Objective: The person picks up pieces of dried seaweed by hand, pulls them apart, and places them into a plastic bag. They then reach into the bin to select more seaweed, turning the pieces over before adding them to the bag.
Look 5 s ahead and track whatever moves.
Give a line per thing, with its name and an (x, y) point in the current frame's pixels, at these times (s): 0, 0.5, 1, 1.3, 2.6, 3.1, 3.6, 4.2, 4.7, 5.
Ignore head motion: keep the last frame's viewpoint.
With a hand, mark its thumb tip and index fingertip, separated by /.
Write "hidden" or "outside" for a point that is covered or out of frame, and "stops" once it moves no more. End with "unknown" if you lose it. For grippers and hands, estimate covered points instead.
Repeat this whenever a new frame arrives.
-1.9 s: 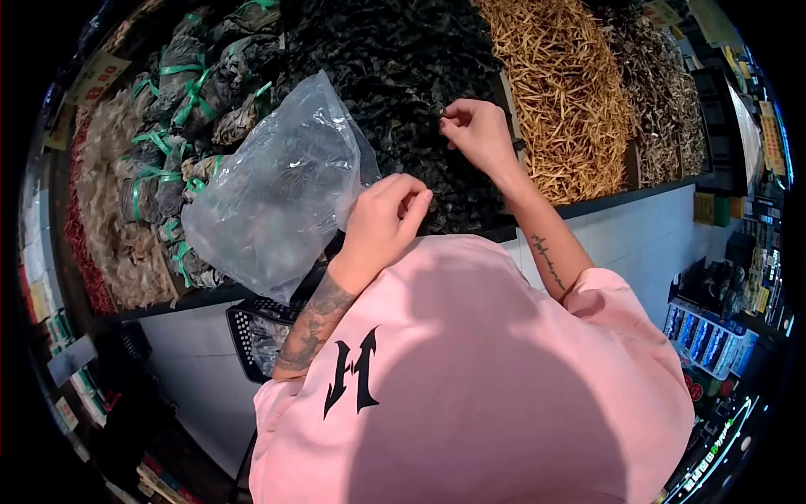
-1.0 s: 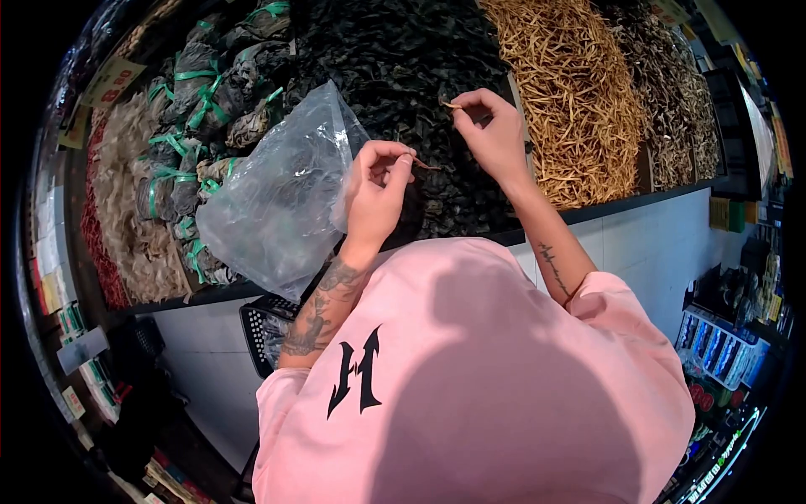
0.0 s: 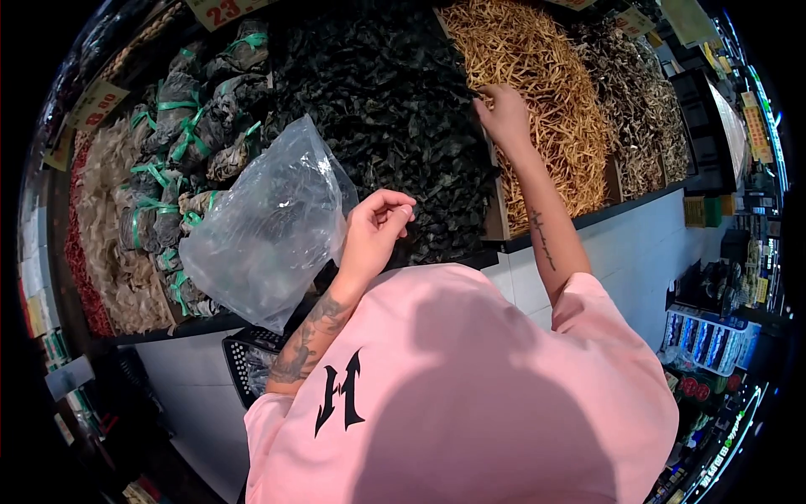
dark dried seaweed pieces: hidden hidden hidden hidden hidden hidden (468, 87) (417, 150) (397, 165) (403, 182)
right hand: (478, 102)/(485, 94) (457, 91)/(464, 82) (452, 100)/(458, 93) (455, 102)/(457, 94) (454, 98)/(455, 93) (459, 90)/(460, 91) (466, 85)/(467, 84) (430, 154)/(426, 145) (434, 168)/(427, 137) (407, 194)/(395, 159)

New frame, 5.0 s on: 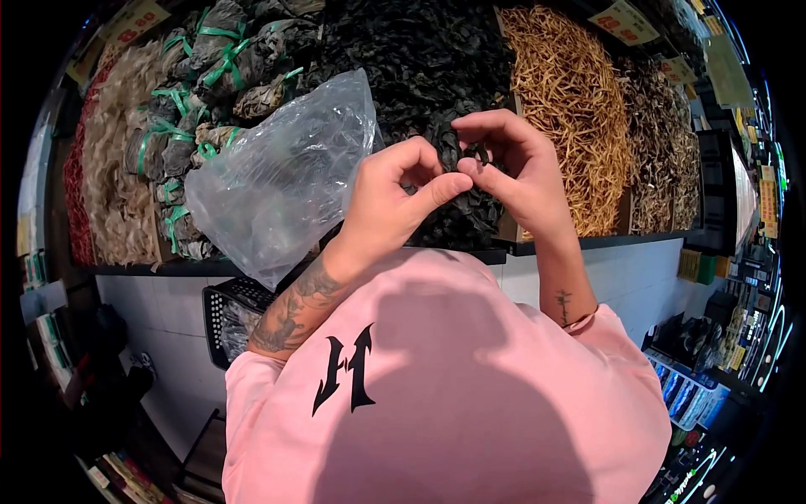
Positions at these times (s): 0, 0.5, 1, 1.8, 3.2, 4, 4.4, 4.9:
dark dried seaweed pieces: (461, 154) (469, 152) (471, 156) (456, 165) (479, 166) (491, 165) (491, 167) (493, 159)
left hand: (463, 181)/(435, 185) (399, 133)/(407, 141) (438, 145)/(439, 142) (437, 162)/(425, 152) (468, 191)/(463, 150) (462, 176)/(463, 153) (463, 177)/(462, 154) (479, 187)/(463, 150)
right hand: (463, 165)/(459, 129) (480, 145)/(464, 123) (488, 143)/(462, 135) (469, 185)/(476, 151) (480, 191)/(497, 141) (472, 185)/(489, 131) (471, 188)/(488, 132) (488, 174)/(493, 125)

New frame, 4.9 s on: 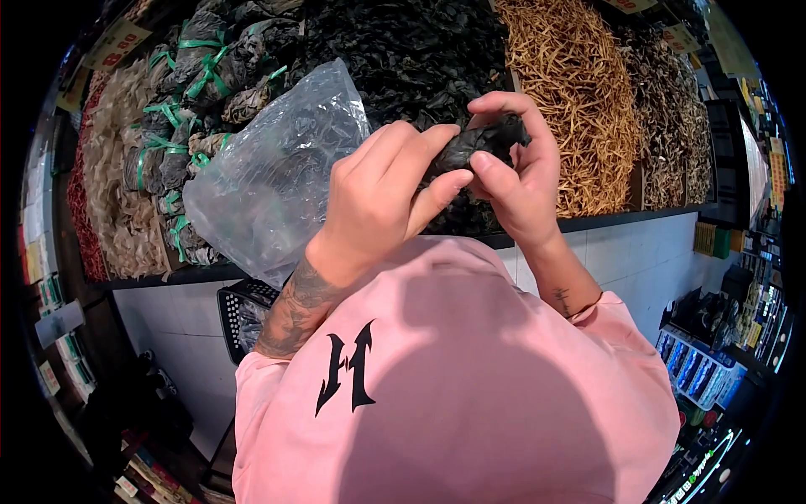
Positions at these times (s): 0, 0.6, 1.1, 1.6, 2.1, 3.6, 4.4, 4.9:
dark dried seaweed pieces: (476, 142) (469, 145) (470, 145) (473, 146) (525, 99) (511, 131) (522, 139) (514, 111)
torn dark seaweed piece: hidden hidden hidden hidden (434, 148) (449, 163) (447, 173) hidden
left hand: (464, 175)/(442, 135) (473, 193)/(431, 158) (475, 189)/(433, 161) (477, 193)/(432, 166) (441, 171)/(424, 165) (459, 191)/(427, 167) (453, 186)/(429, 196) (447, 169)/(415, 144)
right hand: (471, 159)/(475, 105) (462, 162)/(442, 137) (462, 161)/(441, 134) (463, 163)/(447, 137) (518, 127)/(491, 112) (486, 144)/(475, 137) (491, 146)/(482, 140) (510, 111)/(487, 111)

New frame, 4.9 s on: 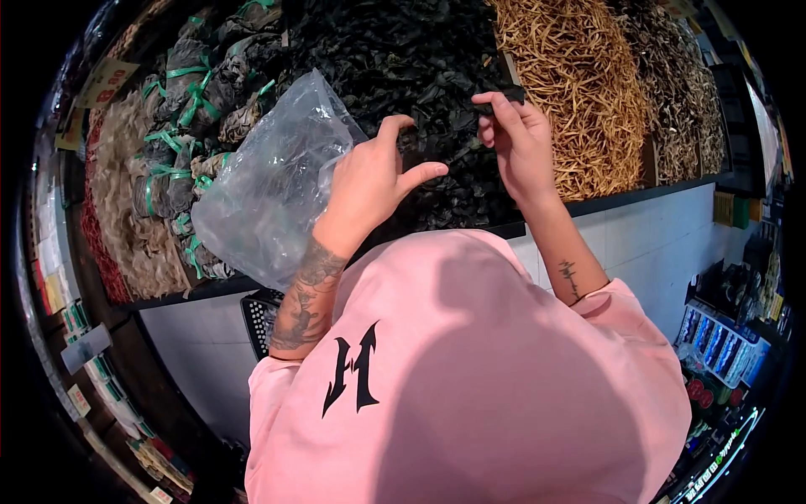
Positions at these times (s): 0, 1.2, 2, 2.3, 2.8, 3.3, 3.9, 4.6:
clear plastic bag: (276, 179) (293, 172) (275, 215) (253, 240) (169, 262) (91, 307) (267, 196) (285, 183)
left hand: (439, 166)/(405, 144) (331, 201)/(336, 168) (245, 265)/(247, 227) (187, 298)/(169, 269) (72, 312)/(53, 289) unknown
right hand: (497, 99)/(474, 101) (510, 101)/(499, 94) (325, 211)/(298, 172) (356, 238)/(336, 217) (94, 343)/(96, 318) (67, 264)/(76, 252) (377, 185)/(371, 170) (529, 397)/(517, 389)

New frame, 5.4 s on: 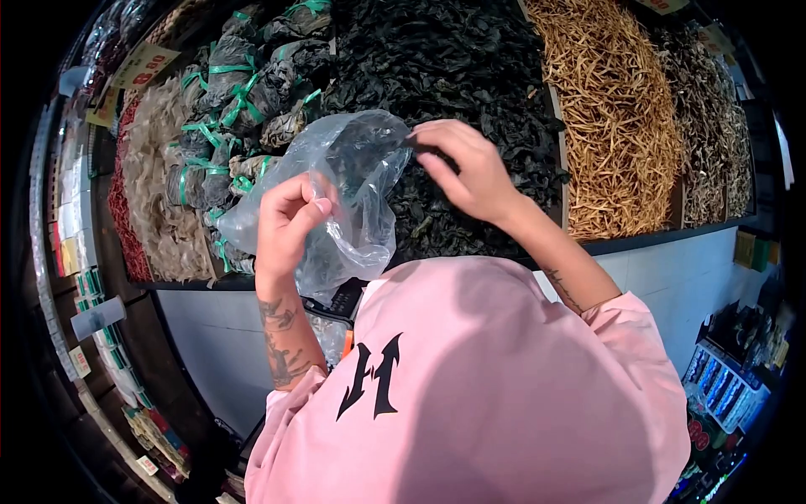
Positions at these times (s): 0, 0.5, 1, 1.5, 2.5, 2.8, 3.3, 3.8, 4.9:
dark dried seaweed pieces: hidden (403, 209) (452, 192) (471, 208) (472, 240) (474, 233) (464, 228) (466, 234) (469, 213)
left hand: (327, 204)/(311, 215) (321, 216)/(308, 229) (336, 220)/(307, 230) (480, 208)/(473, 182) (474, 207)/(495, 212) (475, 200)/(498, 196) (465, 201)/(480, 200) (471, 208)/(483, 220) (483, 211)/(486, 209)
right hand: (424, 160)/(419, 142) (413, 223)/(418, 215) (441, 198)/(443, 185) (478, 236)/(483, 196) (562, 138)/(557, 128) (550, 158)/(544, 145) (524, 183)/(530, 170) (530, 160)/(542, 135) (496, 200)/(481, 196)

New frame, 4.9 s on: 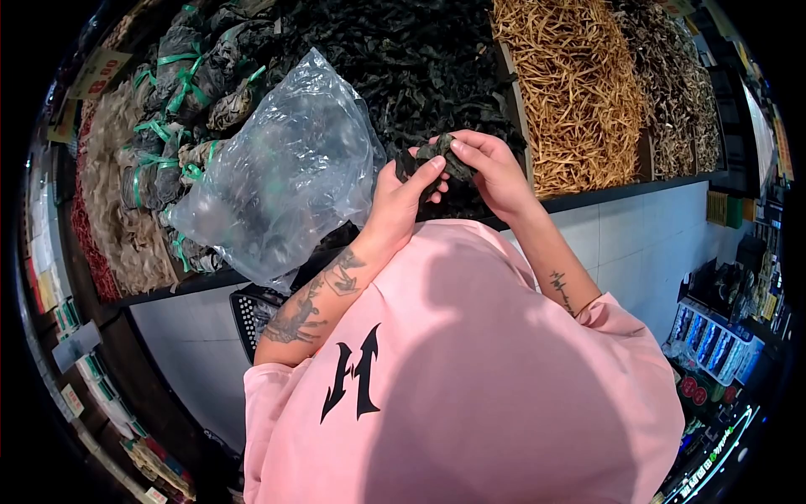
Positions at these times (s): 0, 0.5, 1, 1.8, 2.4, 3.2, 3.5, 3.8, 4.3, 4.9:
left hand: (438, 159)/(442, 159) (428, 157)/(436, 156) (443, 169)/(443, 159) (436, 171)/(431, 153) (427, 153)/(426, 136) (421, 151)/(423, 144) (428, 155)/(421, 145) (429, 158)/(422, 145) (424, 160)/(416, 143) (429, 162)/(415, 146)
right hand: (451, 146)/(435, 145) (447, 152)/(436, 137) (457, 161)/(446, 140) (491, 111)/(497, 102) (475, 144)/(469, 162) (464, 144)/(460, 155) (458, 156)/(454, 148) (453, 159)/(454, 151) (461, 148)/(454, 141) (439, 175)/(442, 141)

